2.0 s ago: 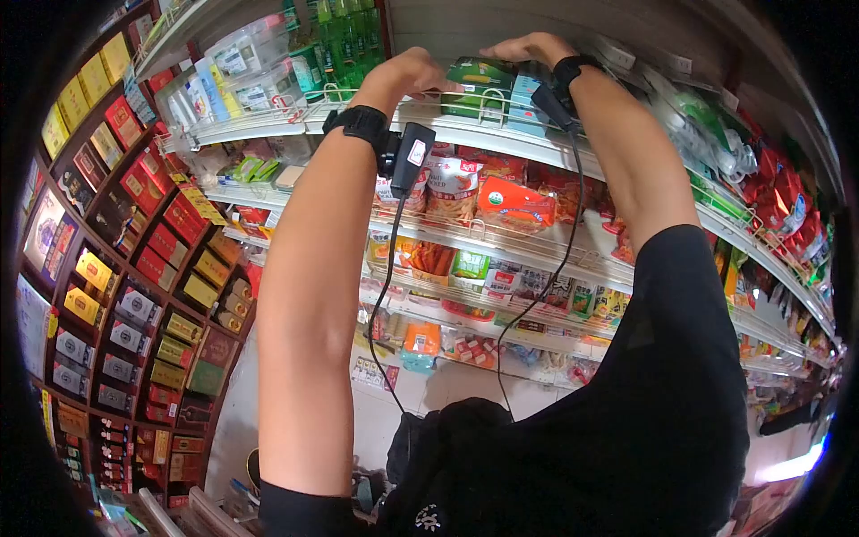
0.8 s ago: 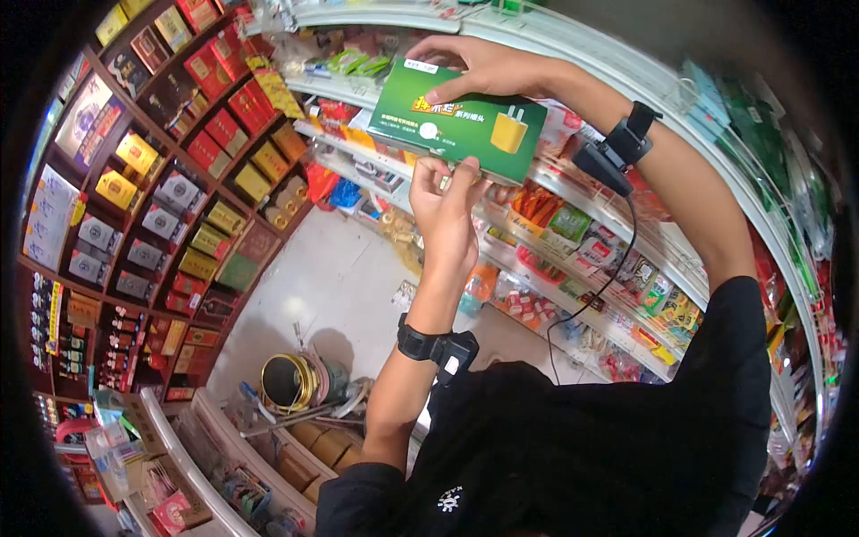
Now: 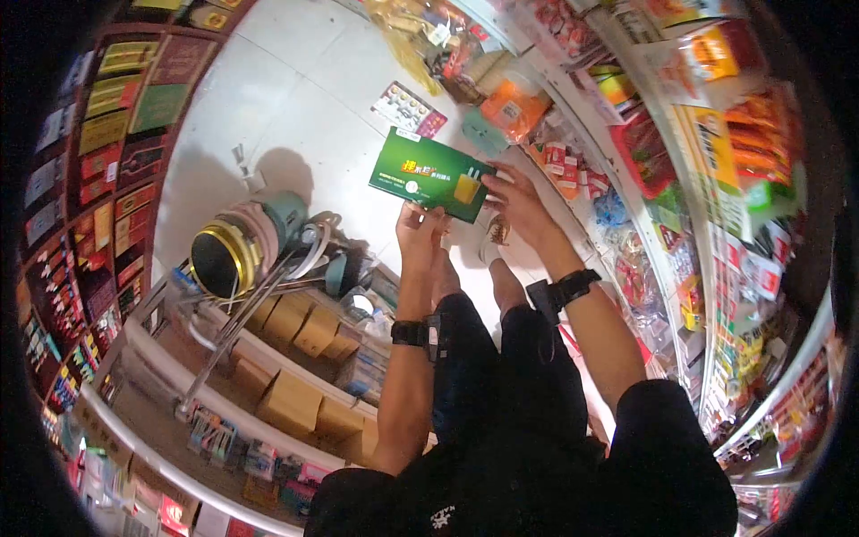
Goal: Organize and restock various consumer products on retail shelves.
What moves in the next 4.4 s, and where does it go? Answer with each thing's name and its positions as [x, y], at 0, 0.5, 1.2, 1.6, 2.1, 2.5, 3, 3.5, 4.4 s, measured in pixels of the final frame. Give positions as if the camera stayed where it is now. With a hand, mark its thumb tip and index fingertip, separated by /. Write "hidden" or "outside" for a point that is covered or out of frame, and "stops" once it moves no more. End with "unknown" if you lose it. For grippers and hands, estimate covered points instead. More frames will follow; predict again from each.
green plug box: [431, 175] [460, 166] [447, 133] stops
left hand: [443, 199]/[430, 199] [459, 181]/[458, 179] [447, 147]/[444, 145] [441, 195]/[436, 196] [426, 187]/[427, 184] unknown
right hand: [490, 165]/[491, 157] [484, 171]/[487, 170] [468, 144]/[470, 140] [482, 181]/[480, 179] [573, 203]/[565, 192] unknown

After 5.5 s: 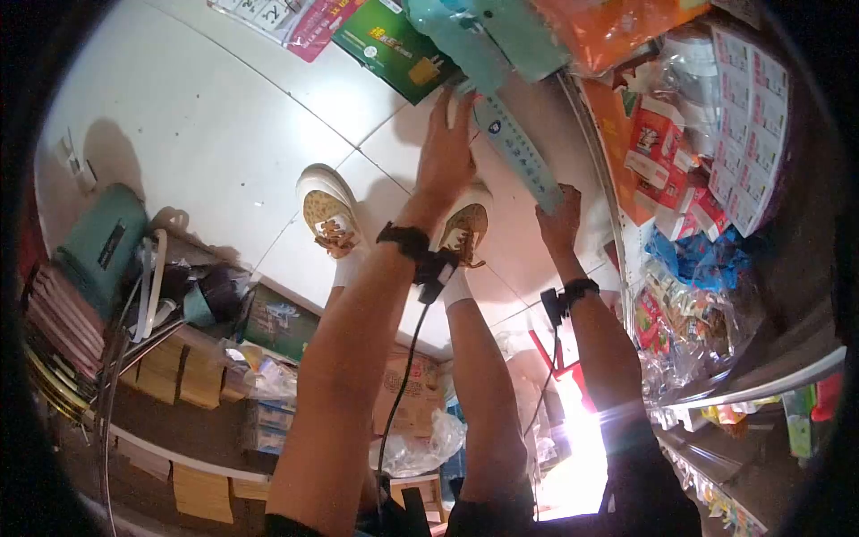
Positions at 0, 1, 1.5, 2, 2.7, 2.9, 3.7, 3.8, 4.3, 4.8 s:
long light-blue box: [514, 145] [495, 143] stops

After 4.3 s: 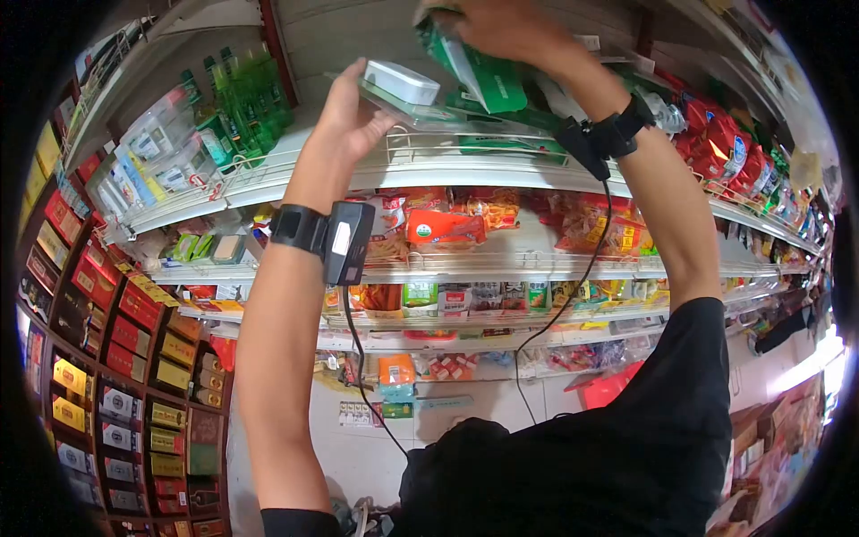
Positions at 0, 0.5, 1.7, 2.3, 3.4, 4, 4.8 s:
white socket in green blister pack: [400, 91] [406, 115] [204, 390] [357, 462] [410, 440] stops
power strip in green and clear bag: [472, 64] [452, 84] [278, 396] [380, 444] [411, 439] stops
left hand: [367, 55]/[387, 71] [396, 65]/[406, 67] [228, 398]/[208, 380] [351, 462]/[348, 461] [409, 440]/[409, 443] [423, 463]/[425, 462] [363, 416]/[361, 412]
right hand: [429, 23]/[420, 19] [422, 36]/[416, 43] [275, 365]/[268, 347] [365, 433]/[365, 432] [412, 430]/[409, 424] [436, 414]/[431, 414] [413, 336]/[403, 330]

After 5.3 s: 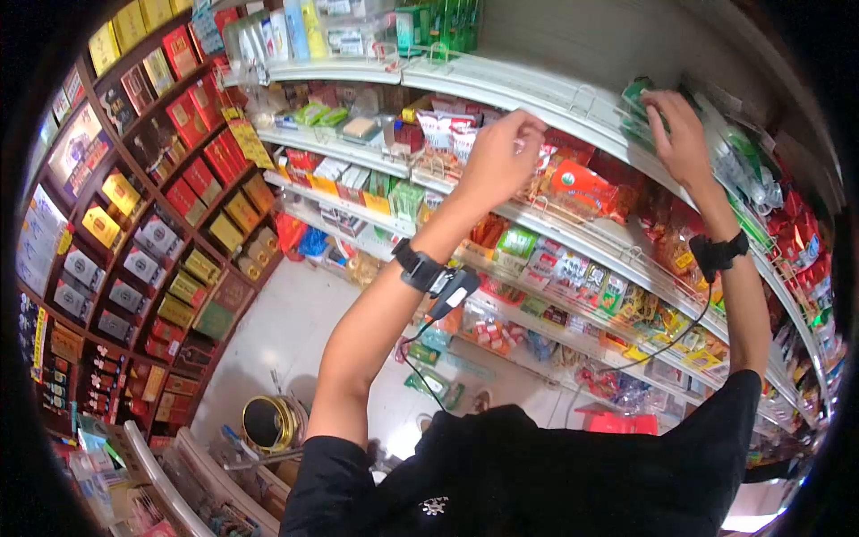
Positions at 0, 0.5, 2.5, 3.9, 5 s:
power strip in green and clear bag: [642, 114] [642, 114] hidden [438, 426] [429, 399]
left hand: [538, 133]/[537, 125] [647, 53]/[629, 48] unknown
right hand: [653, 106]/[650, 93] [678, 74]/[678, 72] unknown

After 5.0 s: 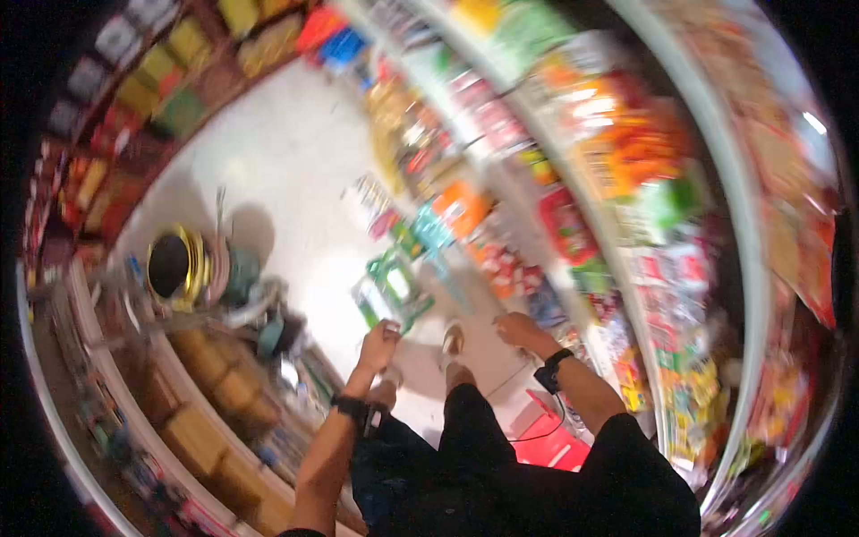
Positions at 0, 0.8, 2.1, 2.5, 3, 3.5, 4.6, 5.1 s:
white socket in green blister pack: hidden hidden hidden hidden hidden hidden [419, 301] [392, 292]

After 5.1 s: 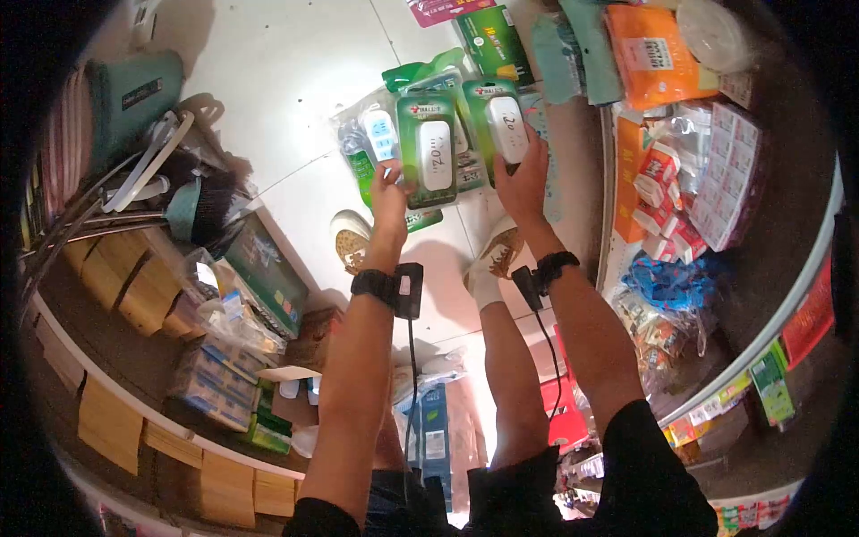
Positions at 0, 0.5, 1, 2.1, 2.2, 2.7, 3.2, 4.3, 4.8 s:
power strip in green and clear bag: hidden hidden hidden hidden hidden hidden hidden [429, 488] [375, 211]
left hand: [408, 181]/[403, 160] [413, 181]/[402, 166] [532, 476]/[537, 451] unknown
right hand: [497, 154]/[527, 124] [513, 160]/[540, 133] [661, 407]/[671, 391] unknown

